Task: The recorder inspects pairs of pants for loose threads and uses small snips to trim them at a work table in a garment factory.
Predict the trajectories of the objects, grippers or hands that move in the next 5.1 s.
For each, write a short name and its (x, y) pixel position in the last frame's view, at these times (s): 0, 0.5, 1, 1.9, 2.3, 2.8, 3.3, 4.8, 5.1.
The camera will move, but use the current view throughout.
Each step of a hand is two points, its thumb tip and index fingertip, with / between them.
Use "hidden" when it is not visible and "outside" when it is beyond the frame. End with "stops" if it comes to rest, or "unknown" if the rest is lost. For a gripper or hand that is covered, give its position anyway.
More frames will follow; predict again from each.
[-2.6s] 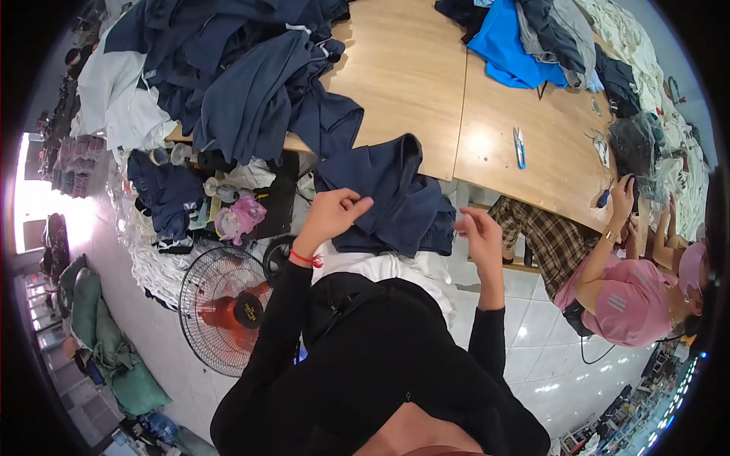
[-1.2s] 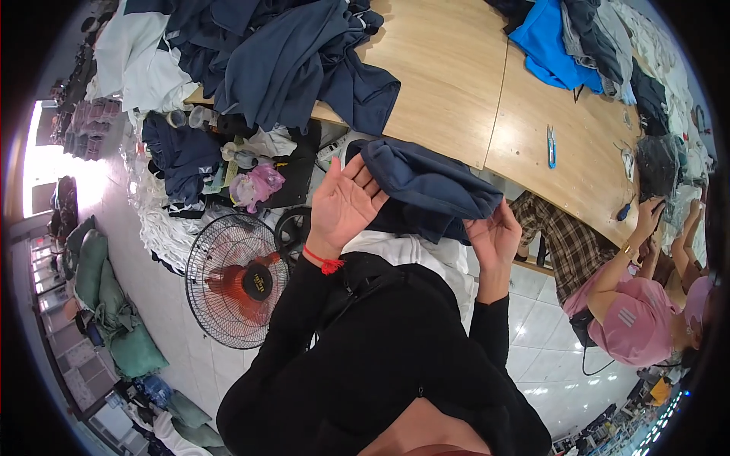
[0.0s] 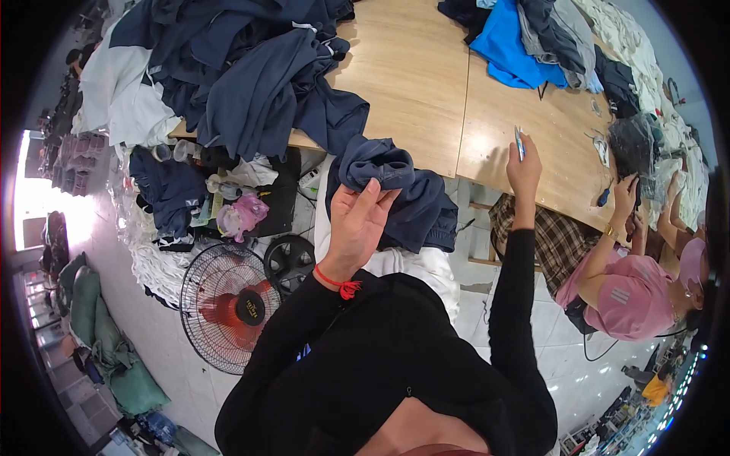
blue thread snips: (519, 145) (493, 163) (437, 220) (444, 235) (442, 228) (458, 218) (433, 234) (433, 213) (445, 209)
left hand: (373, 180)/(385, 167) (388, 194)/(377, 170) (402, 207)/(387, 181) (406, 219)/(395, 188) (404, 222)/(395, 188) (407, 225)/(401, 191) (408, 214)/(407, 192) (394, 205)/(398, 193) (397, 206)/(399, 197)
right hand: (516, 148)/(522, 139) (500, 169)/(498, 156) (420, 223)/(441, 204) (430, 216)/(437, 204) (427, 232)/(443, 217) (430, 225)/(451, 208) (424, 223)/(420, 207) (416, 217)/(437, 209) (427, 211)/(445, 201)

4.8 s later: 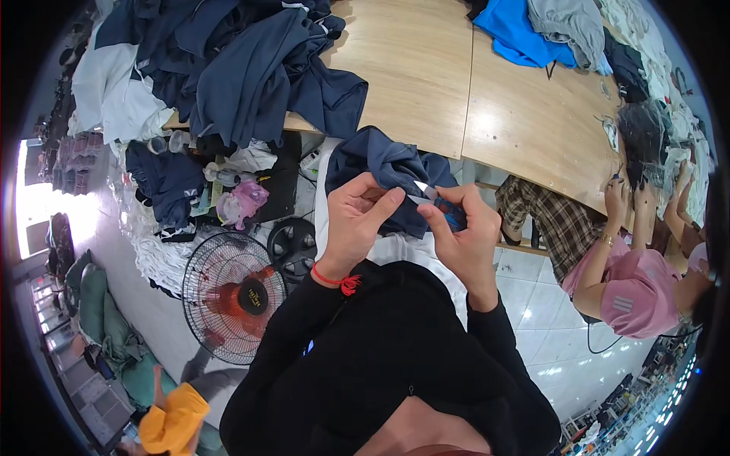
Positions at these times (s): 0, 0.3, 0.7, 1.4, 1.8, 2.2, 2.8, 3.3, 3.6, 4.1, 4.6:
navy blue pants: (386, 166) (392, 171) (396, 172) (398, 171) (397, 170) (400, 178) (396, 170) (392, 169) (393, 168) (403, 174) (393, 172)
blue thread snips: (439, 202) (452, 198) (478, 199) (480, 200) (478, 197) (527, 199) (450, 207) (440, 207) (446, 204) (499, 192) (469, 209)
left hand: (397, 192)/(401, 179) (400, 193)/(403, 184) (396, 184)/(401, 175) (384, 175)/(392, 167) (394, 185)/(398, 175) (403, 200)/(406, 186) stops
right hand: (420, 205)/(443, 197) (432, 199)/(452, 188) (456, 181)/(460, 181) (452, 184)/(458, 178) (440, 182)/(451, 169) (506, 170)/(501, 183) (429, 209)/(452, 194) (421, 210)/(445, 199) (429, 207)/(453, 194) (473, 178)/(478, 176) (451, 190)/(453, 187)

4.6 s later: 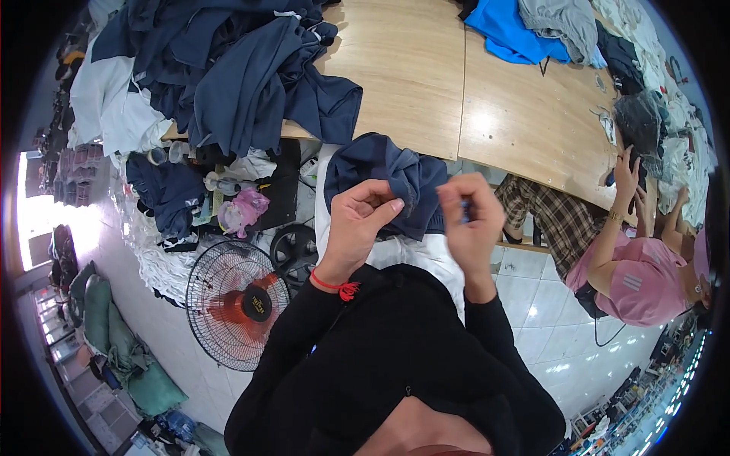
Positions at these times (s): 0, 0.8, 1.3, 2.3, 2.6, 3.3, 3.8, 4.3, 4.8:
navy blue pants: (390, 176) (388, 169) (395, 177) (401, 193) (402, 191) (393, 195) (383, 192) (412, 63) (400, 57)
blue thread snips: (467, 210) (435, 203) (467, 194) (477, 201) (476, 194) (437, 207) (537, 204) (546, 160) (533, 110)
left hand: (399, 204)/(402, 190) (397, 200)/(404, 183) (397, 200)/(401, 179) (384, 190)/(389, 211) (395, 199)/(393, 216) (376, 196)/(362, 167) (269, 146)/(281, 137) (362, 93)/(343, 60) (336, 101)/(335, 83)
right hand: (448, 191)/(450, 188) (415, 207)/(438, 195) (443, 188)/(459, 177) (451, 191)/(448, 197) (451, 190)/(448, 194) (419, 205)/(434, 178) (501, 191)/(506, 187) (534, 155)/(539, 151) (488, 133)/(500, 118)

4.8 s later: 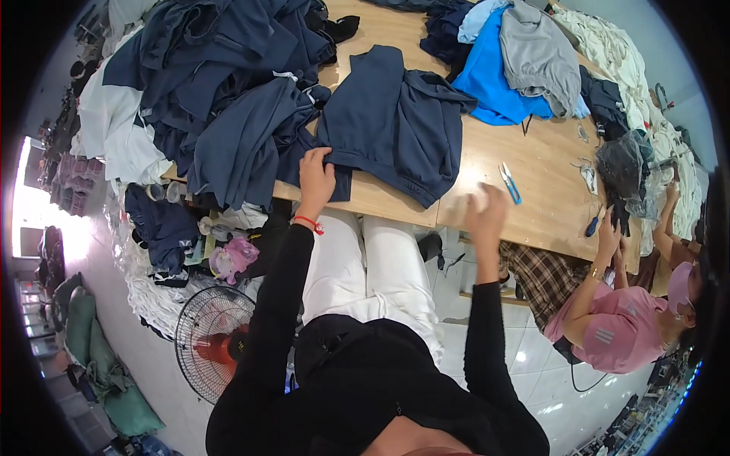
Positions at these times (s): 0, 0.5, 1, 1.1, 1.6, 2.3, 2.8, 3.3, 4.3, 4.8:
navy blue pants: (390, 125) (395, 128) (390, 154) (388, 153) (388, 155) (387, 162) (378, 181) (367, 189) (373, 196) (387, 199)
left hand: (329, 166)/(329, 148) (326, 169)/(324, 155) (379, 194)/(389, 173) (412, 191)/(417, 170) (420, 206)/(416, 169) (370, 244)/(375, 246) (325, 241)/(332, 246) (285, 209)/(293, 187) (264, 206)/(254, 151) (334, 209)/(311, 178)
right hand: (469, 200)/(481, 185) (425, 206)/(435, 184) (452, 193)/(451, 195) (445, 181)/(443, 186) (450, 190)/(446, 191) (455, 181)/(449, 188) (446, 204)/(453, 197) (530, 183)/(524, 182) (589, 231)/(586, 223) (501, 219)/(496, 220)

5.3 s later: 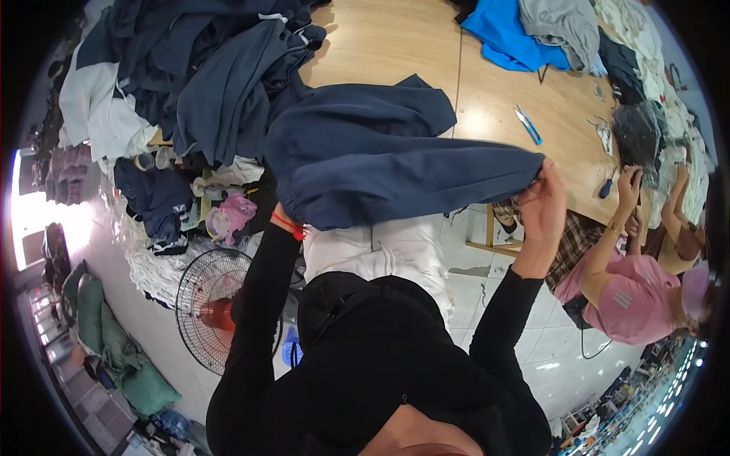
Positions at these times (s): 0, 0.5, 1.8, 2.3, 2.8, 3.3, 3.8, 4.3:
navy blue pants: (376, 157) (391, 166) (372, 215) (372, 208) (399, 190) (422, 203) (410, 200) (410, 198)
left hand: (307, 159)/(325, 157) (299, 166)/(317, 162) (327, 230)/(336, 218) (337, 239)/(343, 224) (376, 274)/(382, 196) (417, 234)/(416, 235) (400, 223)/(397, 232) (394, 220)/(392, 229)
right hand: (551, 164)/(544, 162) (582, 156)/(574, 154) (467, 240)/(473, 219) (446, 238)/(453, 228) (442, 236)/(448, 229) (488, 218)/(483, 215) (556, 239)/(541, 234) (554, 241)/(545, 239)

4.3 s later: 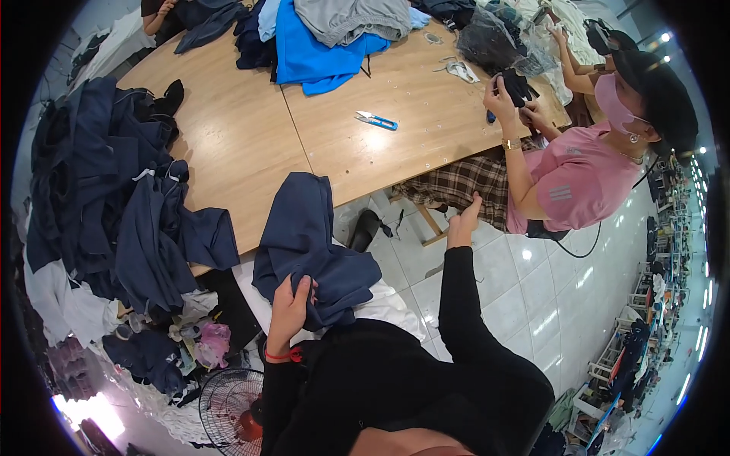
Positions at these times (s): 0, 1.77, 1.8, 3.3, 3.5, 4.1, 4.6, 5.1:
navy blue pants: (310, 253) (275, 261) (273, 264) (304, 275) (308, 275) (298, 243) (303, 247) (304, 251)
small white label strip: (460, 70) (463, 75) (457, 80) (271, 276) (275, 269) (329, 250) (314, 290) (320, 282)
left hand: (307, 278)/(314, 285) (214, 284)/(218, 282) (215, 284)/(219, 282) (274, 255)/(310, 251) (286, 248)/(304, 232) (321, 255)/(319, 254) (301, 281)/(297, 286) (302, 293)/(300, 288)
right hand: (479, 193)/(472, 197) (461, 86)/(461, 86) (455, 90)/(454, 91) (297, 263)/(287, 263) (308, 264)/(289, 230) (324, 281)/(317, 271) (314, 286)/(318, 277) (305, 279)/(307, 272)

